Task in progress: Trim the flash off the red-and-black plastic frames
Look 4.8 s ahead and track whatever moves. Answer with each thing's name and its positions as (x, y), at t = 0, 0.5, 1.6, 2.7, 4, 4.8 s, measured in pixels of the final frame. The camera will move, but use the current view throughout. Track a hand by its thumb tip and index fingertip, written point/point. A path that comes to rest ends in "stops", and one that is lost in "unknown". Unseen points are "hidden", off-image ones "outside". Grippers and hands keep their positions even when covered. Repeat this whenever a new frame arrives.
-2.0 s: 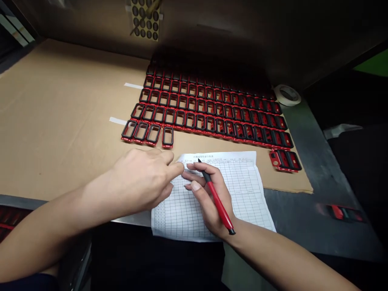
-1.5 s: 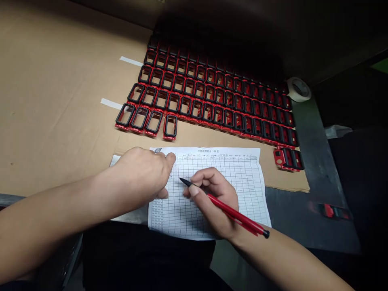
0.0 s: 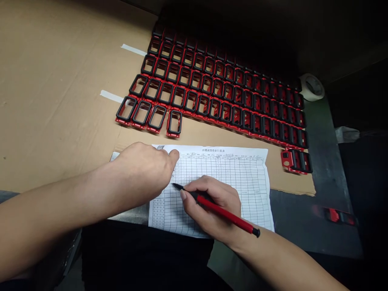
red and black pen: (217, 209) (219, 259) (217, 204) stops
left hand: (162, 167)/(164, 163) (167, 165)/(165, 159) (163, 164)/(163, 159) (163, 167)/(163, 159) (161, 163)/(164, 158) (169, 170)/(164, 156)
right hand: (184, 191)/(185, 194) (189, 238)/(182, 246) (185, 188)/(186, 192) stops

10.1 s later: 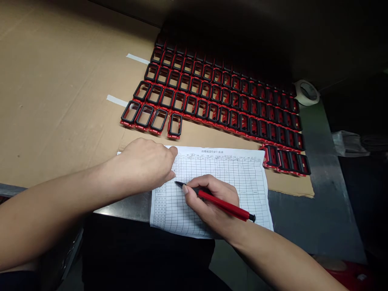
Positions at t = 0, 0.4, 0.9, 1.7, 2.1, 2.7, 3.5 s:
white printed form sheet: (211, 192) (211, 192) (211, 193) (211, 192) (211, 193) (204, 200) (209, 197)
red and black pen: (216, 200) (216, 201) (215, 202) (214, 201) (224, 196) (361, 183) (298, 231)
left hand: (171, 170)/(166, 158) (171, 170)/(166, 157) (172, 170)/(166, 158) (172, 170)/(166, 157) (172, 171)/(166, 157) (170, 169)/(175, 164) (169, 194)/(180, 164)
right hand: (186, 185)/(188, 188) (186, 185)/(188, 188) (186, 186)/(188, 189) (185, 185)/(186, 188) (191, 181)/(195, 186) (347, 186)/outside (285, 225)/(290, 228)

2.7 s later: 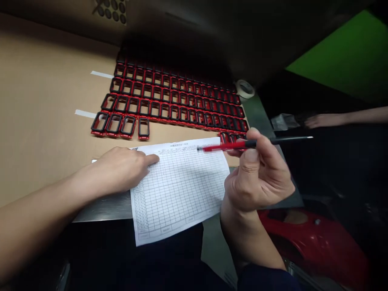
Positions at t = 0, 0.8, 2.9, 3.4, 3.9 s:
white printed form sheet: (179, 188) (183, 184) (198, 213) outside hidden
red and black pen: (252, 144) (242, 190) hidden hidden hidden
left hand: (146, 167)/(152, 163) (148, 189)/(155, 162) (197, 259)/(189, 208) (320, 150)/(263, 92) unknown
right hand: (248, 148)/(257, 130) (236, 189)/(236, 189) unknown

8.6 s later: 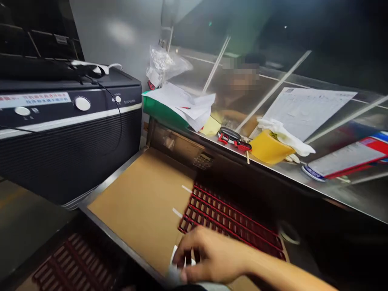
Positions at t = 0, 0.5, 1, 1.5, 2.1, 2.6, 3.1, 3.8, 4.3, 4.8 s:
right hand: (182, 269)/(176, 265) outside outside outside outside outside outside outside outside outside

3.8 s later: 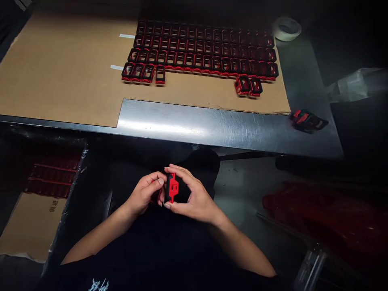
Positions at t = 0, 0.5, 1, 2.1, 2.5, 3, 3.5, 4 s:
left hand: (165, 179)/(167, 184) (170, 196)/(171, 179) (161, 196)/(171, 180) (159, 193)/(167, 184) stops
right hand: (166, 203)/(166, 169) (171, 205)/(171, 170) (177, 198)/(170, 197) (165, 204)/(173, 203) (167, 203)/(173, 201) (170, 199)/(173, 199) (172, 197)/(174, 200) (173, 196)/(174, 199)

